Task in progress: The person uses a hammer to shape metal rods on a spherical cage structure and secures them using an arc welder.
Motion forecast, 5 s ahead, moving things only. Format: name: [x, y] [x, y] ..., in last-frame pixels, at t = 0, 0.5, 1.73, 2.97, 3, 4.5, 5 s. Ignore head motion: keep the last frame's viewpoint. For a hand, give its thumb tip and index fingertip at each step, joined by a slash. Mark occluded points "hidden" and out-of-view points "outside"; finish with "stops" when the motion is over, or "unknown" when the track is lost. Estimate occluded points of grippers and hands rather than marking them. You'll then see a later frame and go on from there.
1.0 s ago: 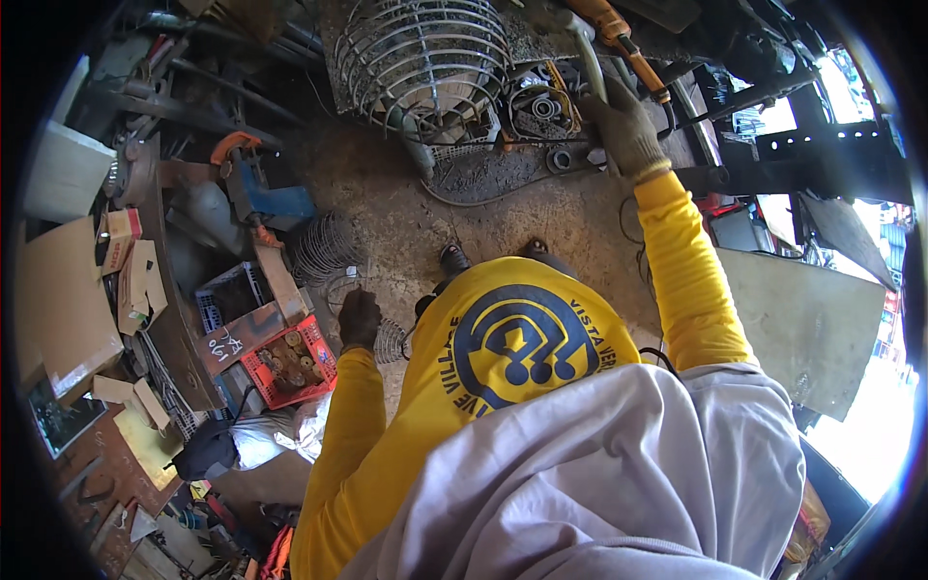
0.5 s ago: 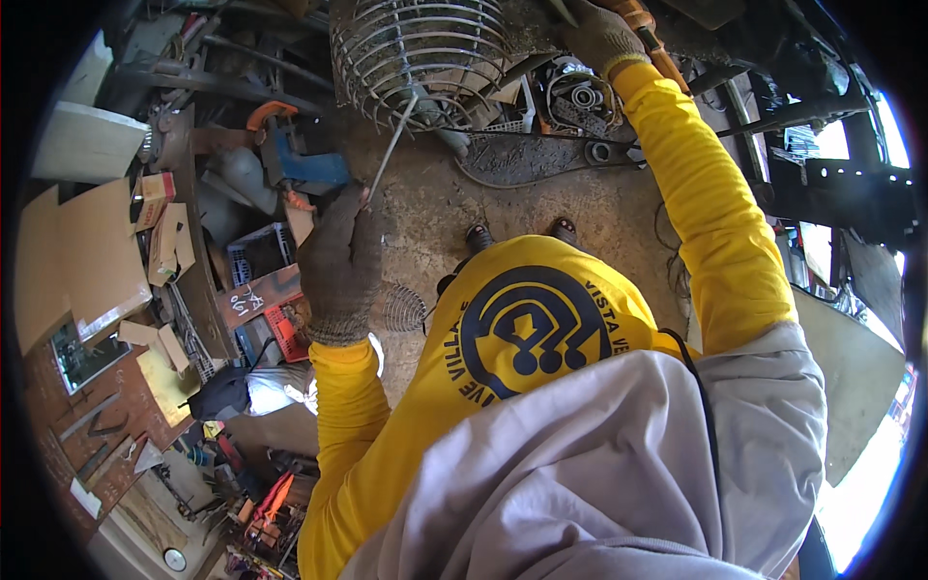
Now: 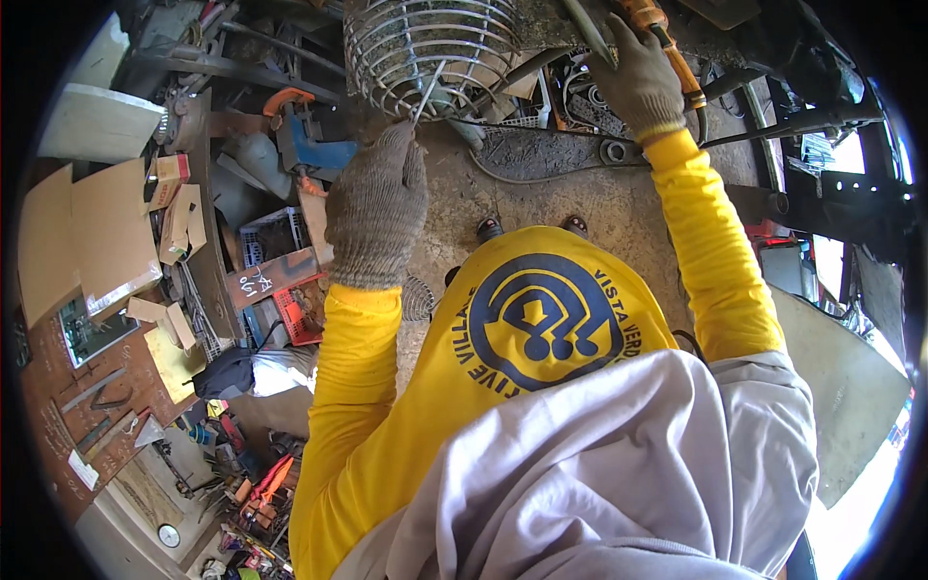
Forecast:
thin welding rod: [428, 91] [444, 85] [429, 102] [436, 96] [435, 96] [449, 96] [452, 82]
welding electrode holder with cable: hidden hidden [819, 123] [809, 182] [809, 176] [642, 131] [680, 146]
left hand: [414, 149]/[405, 127] [434, 140]/[426, 118] [426, 146]/[417, 131] [432, 148]/[421, 129] [432, 147]/[421, 129] [460, 140]/[444, 137] [472, 142]/[452, 133]
right hand: [596, 56]/[601, 21] [668, 135]/[684, 111] [795, 103]/[816, 138] [798, 196]/[786, 148] [783, 193]/[772, 146] [616, 181]/[619, 145] [645, 184]/[654, 160]

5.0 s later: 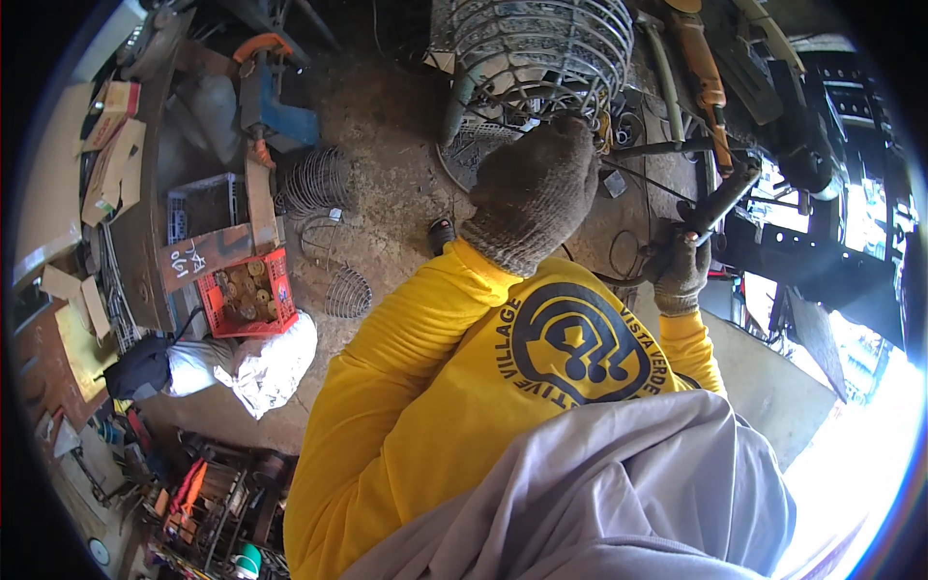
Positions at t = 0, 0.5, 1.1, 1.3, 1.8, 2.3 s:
thin welding rod: [594, 96] [585, 100] [581, 101] [572, 105] [554, 100] [554, 101]
welding electrode holder with cable: [716, 206] [696, 213] [688, 202] [667, 194] [632, 167] [643, 160]
left hand: [590, 157]/[573, 141] [579, 155]/[564, 142] [575, 151]/[559, 140] [564, 149]/[552, 132] [535, 152]/[527, 127] [535, 154]/[524, 133]
right hand: [689, 229]/[684, 208] [672, 237]/[666, 213] [663, 230]/[655, 207] [641, 226]/[634, 204] [614, 211]/[603, 195] [589, 190]/[612, 173]

